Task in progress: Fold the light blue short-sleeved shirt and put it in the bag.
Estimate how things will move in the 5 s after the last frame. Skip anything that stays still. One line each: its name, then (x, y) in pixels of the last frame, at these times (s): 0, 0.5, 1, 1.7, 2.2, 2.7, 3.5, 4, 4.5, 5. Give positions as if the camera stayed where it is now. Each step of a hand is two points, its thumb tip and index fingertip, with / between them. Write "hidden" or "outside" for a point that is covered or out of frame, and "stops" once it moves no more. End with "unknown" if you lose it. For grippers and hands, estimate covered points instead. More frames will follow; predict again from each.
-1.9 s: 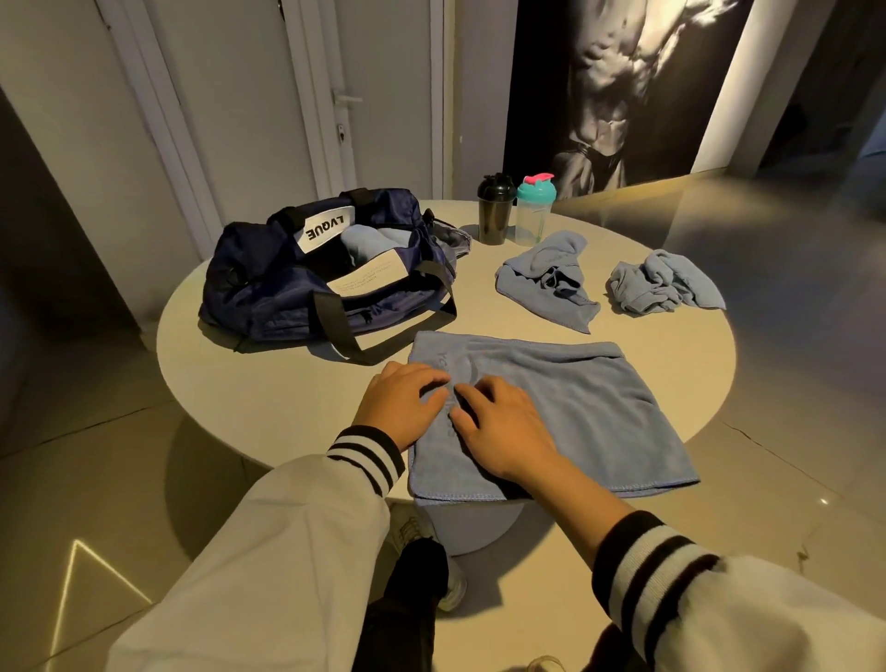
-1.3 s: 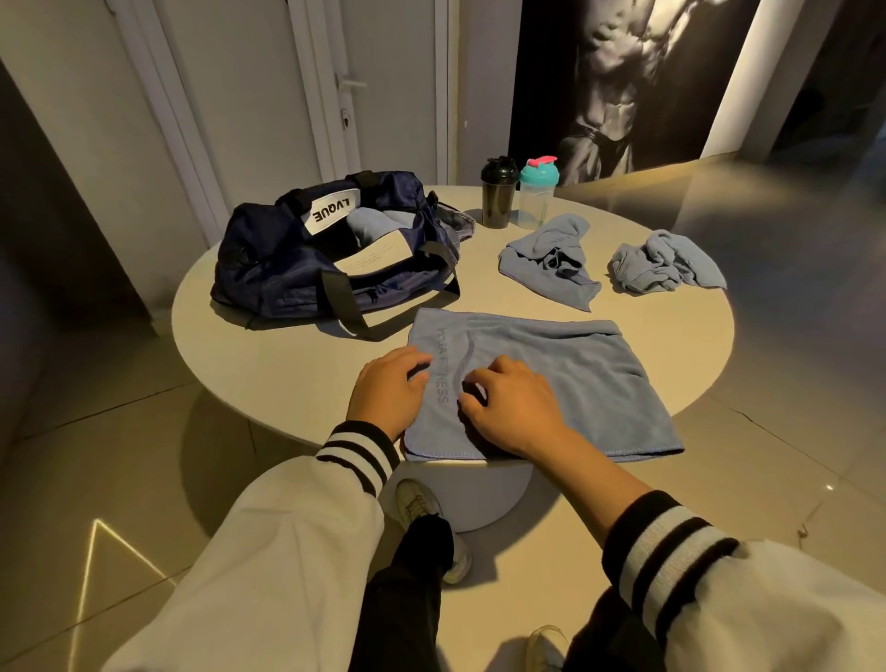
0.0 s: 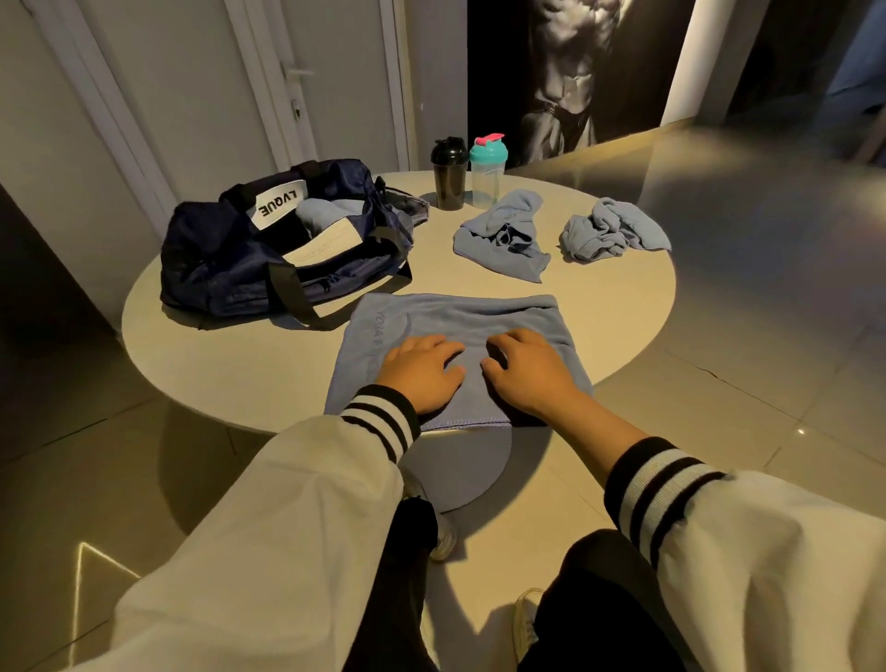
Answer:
light blue towel-like cloth: (457, 356) (457, 353) (461, 351) (457, 359) (461, 361) (472, 352) (482, 367) (470, 361) (467, 361) (458, 359)
left hand: (461, 364)/(460, 344) (504, 311)/(507, 292) (511, 312)/(511, 300) (573, 378)/(572, 377) (579, 394)/(580, 396) (529, 314)/(534, 299) (518, 290)/(513, 275) (504, 298)/(503, 285) (497, 316)/(492, 297) (533, 354)/(519, 326)
right hand: (487, 355)/(493, 355) (513, 332)/(510, 320) (539, 321)/(543, 313) (607, 371)/(584, 354) (596, 373)/(578, 354) (557, 315)/(546, 299) (540, 317)/(542, 310) (520, 312)/(522, 300) (513, 327)/(517, 308) (551, 343)/(555, 342)

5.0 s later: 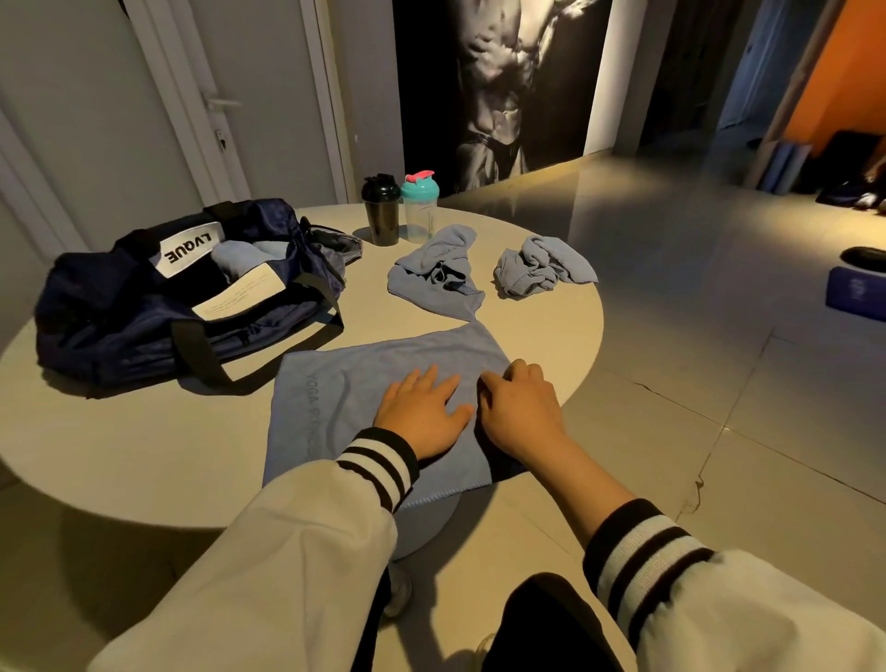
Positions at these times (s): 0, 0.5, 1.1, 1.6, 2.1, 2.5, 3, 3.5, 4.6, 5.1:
light blue towel-like cloth: (390, 413) (393, 422) (390, 412) (393, 423) (344, 414) (342, 406) (363, 394) (362, 402) (362, 409) (360, 410)
left hand: (468, 402)/(453, 371) (500, 432)/(484, 402) (492, 423)/(477, 391) (502, 459)/(501, 437) (298, 444)/(310, 443) (316, 460)/(323, 423) (344, 445)/(348, 434) (334, 454)/(342, 457) (325, 465)/(344, 451) (319, 469)/(337, 440)
right hand: (486, 389)/(490, 387) (515, 414)/(514, 400) (520, 413)/(510, 403) (537, 434)/(512, 417) (323, 436)/(292, 400) (346, 467)/(332, 455) (384, 438)/(371, 431) (376, 458)/(363, 446) (384, 472)/(379, 457) (399, 482)/(379, 456)

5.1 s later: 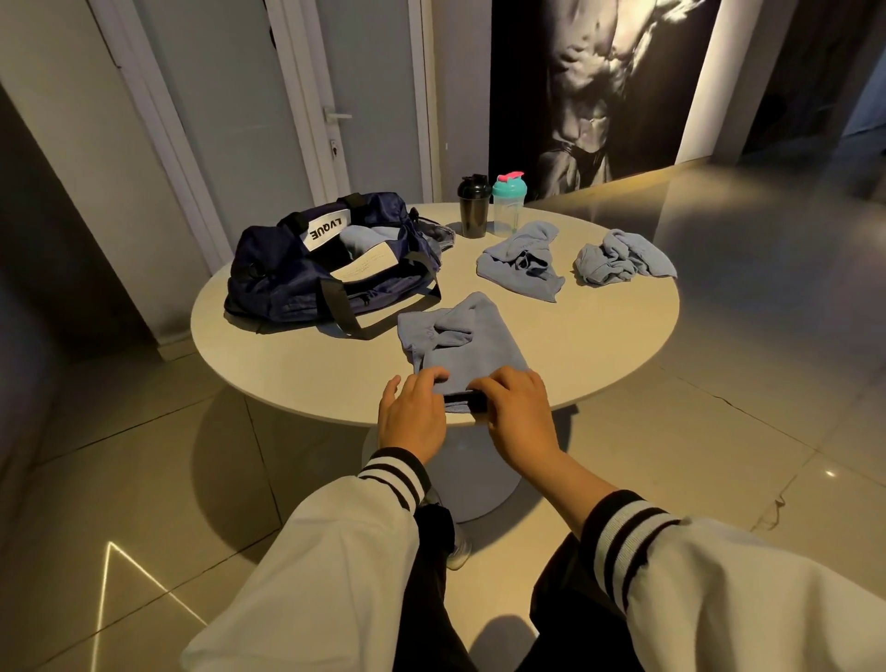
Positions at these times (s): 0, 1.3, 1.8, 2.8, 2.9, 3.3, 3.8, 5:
left hand: (429, 391)/(443, 372) (441, 382)/(444, 388) (432, 334)/(438, 333) (429, 327)/(420, 311) (432, 339)/(429, 320) (411, 331)/(423, 325) (420, 338)/(410, 321) (444, 362)/(449, 340)
right hand: (489, 410)/(475, 388) (485, 365)/(490, 387) (456, 328)/(456, 321) (446, 328)/(453, 333) (444, 341)/(449, 331) (453, 337)/(463, 323) (442, 343)/(460, 323) (460, 362)/(469, 353)

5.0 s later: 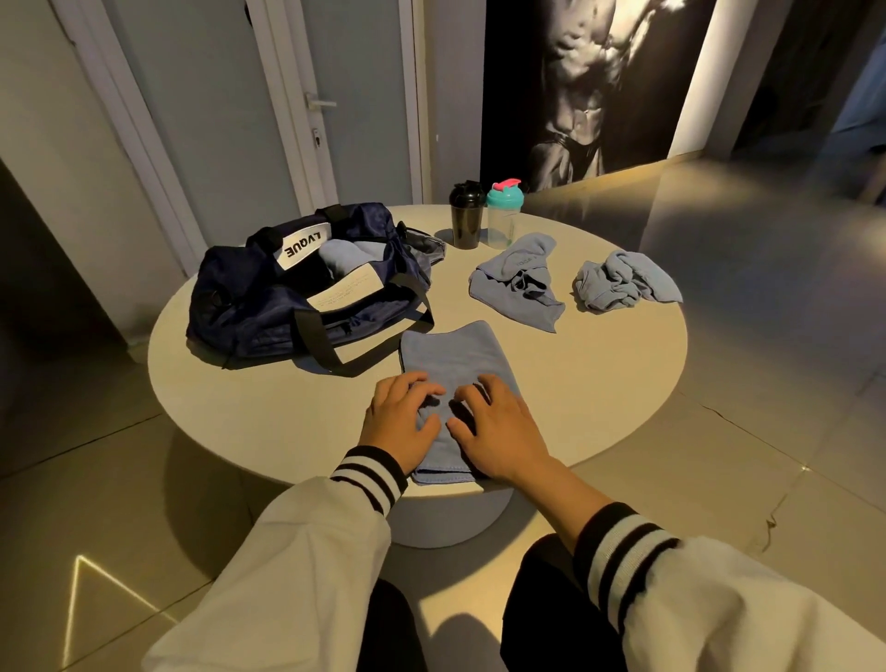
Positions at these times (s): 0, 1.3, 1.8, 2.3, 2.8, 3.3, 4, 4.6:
light blue towel-like cloth: (458, 392) (469, 411) (469, 414) (470, 418) (447, 380) (457, 371) (457, 373) (463, 378)
left hand: (433, 413)/(439, 387) (427, 450)/(438, 432) (434, 465)/(418, 428) (440, 488)/(442, 465) (430, 345)/(414, 349) (429, 371)/(436, 347) (450, 404)/(450, 381) (439, 369)/(438, 349)
right hand: (451, 417)/(461, 402) (477, 461)/(465, 442) (474, 472)/(465, 447) (509, 470)/(483, 445) (476, 372)/(464, 353) (470, 366)/(476, 357) (456, 406)/(461, 377) (482, 376)/(483, 363)

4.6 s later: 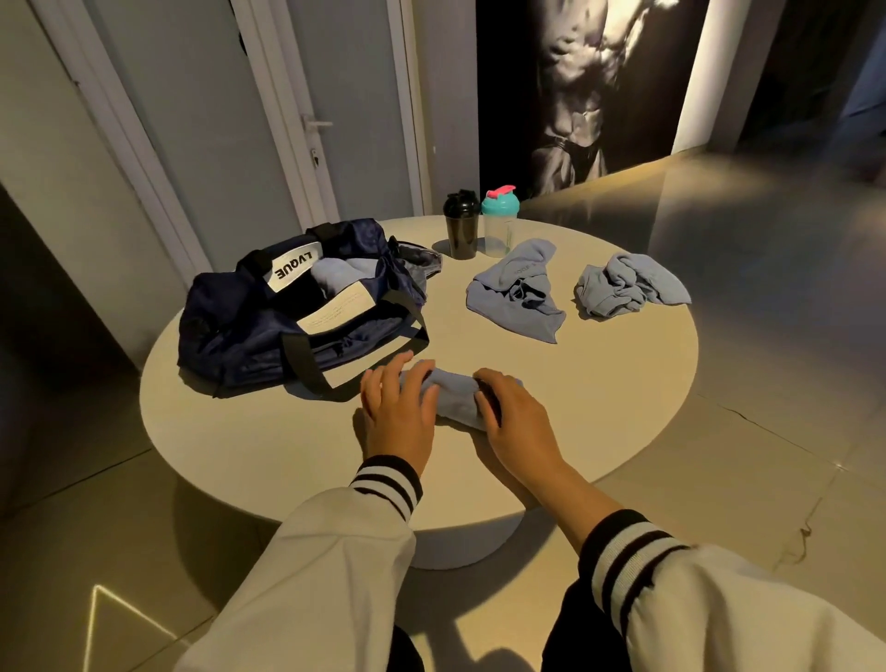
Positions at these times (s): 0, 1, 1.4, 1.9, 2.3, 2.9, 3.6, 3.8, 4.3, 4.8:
light blue towel-like cloth: (454, 396) (454, 381) (408, 325) (305, 262) (307, 285) (308, 289) (312, 281) stops
left hand: (430, 388)/(428, 367) (449, 391)/(433, 379) (414, 338)/(411, 305) (306, 264)/(312, 248) (311, 280)/(312, 285) (323, 299)/(301, 284) (314, 281)/(319, 284) (311, 275)/(320, 279) (421, 293)/(435, 290) (465, 343)/(468, 327)
right hand: (474, 393)/(476, 379) (480, 395)/(479, 391) (437, 343)/(427, 341) (338, 257)/(338, 256) (336, 289)/(335, 290) (346, 291)/(343, 270) (331, 287)/(325, 276) (333, 277)/(321, 269) (435, 298)/(441, 291) (497, 343)/(498, 347)

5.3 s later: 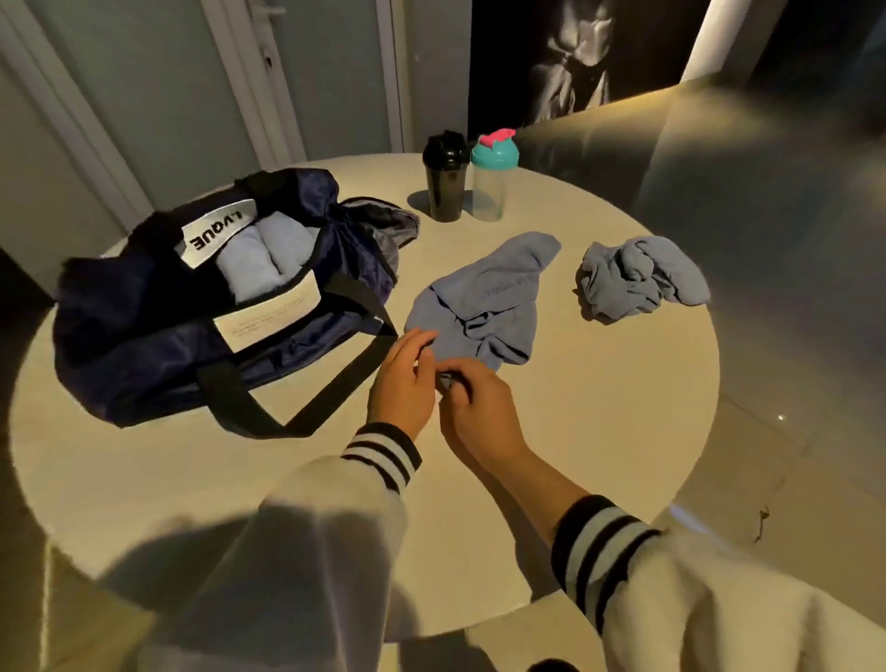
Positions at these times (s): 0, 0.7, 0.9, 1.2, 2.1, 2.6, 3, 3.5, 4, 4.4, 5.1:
light blue towel-like cloth: (482, 308) (436, 387) (432, 390) (441, 395) (407, 420) (393, 432) (379, 440) (359, 453) (385, 455) (393, 447) (411, 444)
left hand: (426, 346)/(435, 332) (379, 499)/(402, 473) (401, 490)/(403, 457) (432, 514)/(445, 478) (321, 535)/(329, 480) (362, 563)/(367, 527) (407, 552)/(399, 496) (401, 551)/(398, 501) (505, 553)/(505, 499) (465, 536)/(458, 556) (489, 506)/(466, 455)
right hand: (460, 384)/(435, 365) (431, 495)/(414, 473) (450, 500)/(430, 492) (476, 480)/(462, 466) (427, 539)/(433, 481) (500, 498)/(548, 447) (442, 548)/(439, 523) (469, 556)/(472, 527) (538, 506)/(543, 494) (578, 484)/(608, 443) (580, 489)/(598, 429)

